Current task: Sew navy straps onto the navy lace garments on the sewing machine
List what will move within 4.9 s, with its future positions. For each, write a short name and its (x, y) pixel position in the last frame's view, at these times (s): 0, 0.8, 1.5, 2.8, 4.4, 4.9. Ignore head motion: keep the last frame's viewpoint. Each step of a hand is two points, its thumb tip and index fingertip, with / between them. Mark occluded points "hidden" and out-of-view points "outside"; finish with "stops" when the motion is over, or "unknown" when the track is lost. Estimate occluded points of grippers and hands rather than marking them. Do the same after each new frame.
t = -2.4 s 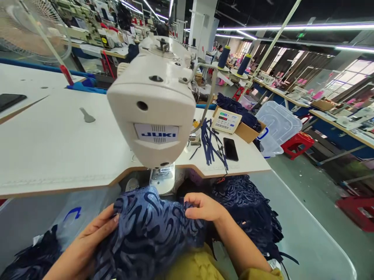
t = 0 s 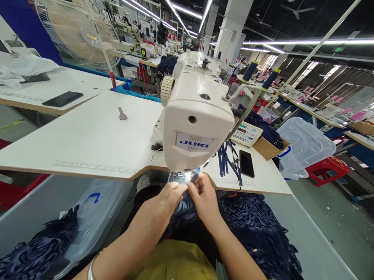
navy lace garment: (182, 212) (186, 196) (185, 195) (183, 194) (179, 188) (177, 196)
navy strap: (196, 174) hidden hidden hidden hidden (201, 164)
left hand: (176, 200)/(186, 188) (166, 202)/(183, 185) (164, 197)/(182, 182) (165, 201)/(183, 185) unknown
right hand: (189, 186)/(190, 183) (188, 167)/(183, 169) (186, 166)/(180, 164) (188, 167)/(183, 167) (185, 164)/(184, 162) (197, 168)/(197, 170)

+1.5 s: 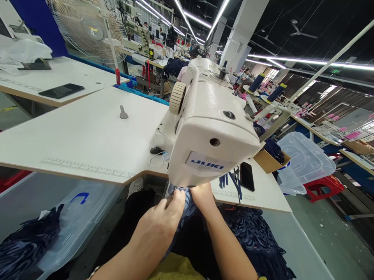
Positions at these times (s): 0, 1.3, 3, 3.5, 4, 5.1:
navy lace garment: (185, 210) (182, 209) (178, 200) (176, 211) (185, 250) (178, 249)
navy strap: hidden hidden hidden (204, 176) (184, 236) (198, 218)
right hand: (188, 177)/(181, 174) (190, 177)/(184, 177) (186, 173)/(185, 172) (200, 180)/(199, 182) (204, 231)/(191, 237) (187, 231)/(189, 224)

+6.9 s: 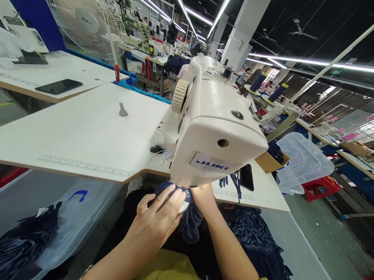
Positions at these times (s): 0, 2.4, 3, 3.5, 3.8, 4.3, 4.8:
navy lace garment: (187, 215) (178, 242) (185, 237) (175, 230) (183, 248) (179, 220) (184, 213)
left hand: (181, 210)/(188, 198) (115, 219)/(128, 210) (173, 233)/(168, 241) (167, 238)/(174, 235) (178, 253)/(177, 236) (170, 217)/(187, 207) (172, 207)/(185, 196)
right hand: (189, 179)/(185, 179) (195, 234)/(192, 234) (188, 210)/(187, 222) (184, 209)/(182, 220) (177, 244)/(170, 242) (191, 204)/(184, 193) (193, 185)/(194, 185)

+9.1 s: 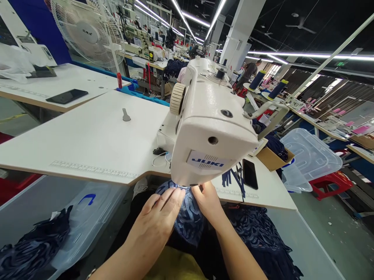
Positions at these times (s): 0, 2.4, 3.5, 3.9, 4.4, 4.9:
navy lace garment: (187, 215) (176, 232) hidden (173, 222) (174, 221) (181, 224)
navy strap: hidden (234, 160) (200, 183) (200, 183) (199, 184) hidden
left hand: (169, 210)/(185, 195) (185, 217)/(187, 202) unknown
right hand: (195, 185)/(196, 187) (238, 160)/(235, 161) (192, 188)/(193, 187) (193, 188)/(194, 189) (193, 187)/(194, 187) (190, 176)/(188, 173)

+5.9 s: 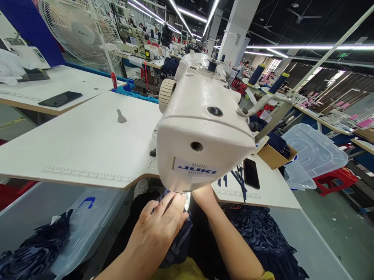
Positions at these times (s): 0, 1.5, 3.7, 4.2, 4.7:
navy lace garment: (176, 232) (176, 231) hidden hidden (176, 223)

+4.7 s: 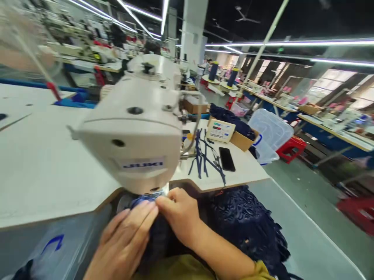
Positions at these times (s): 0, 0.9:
right hand: (157, 205)/(157, 205) (167, 192)/(168, 192)

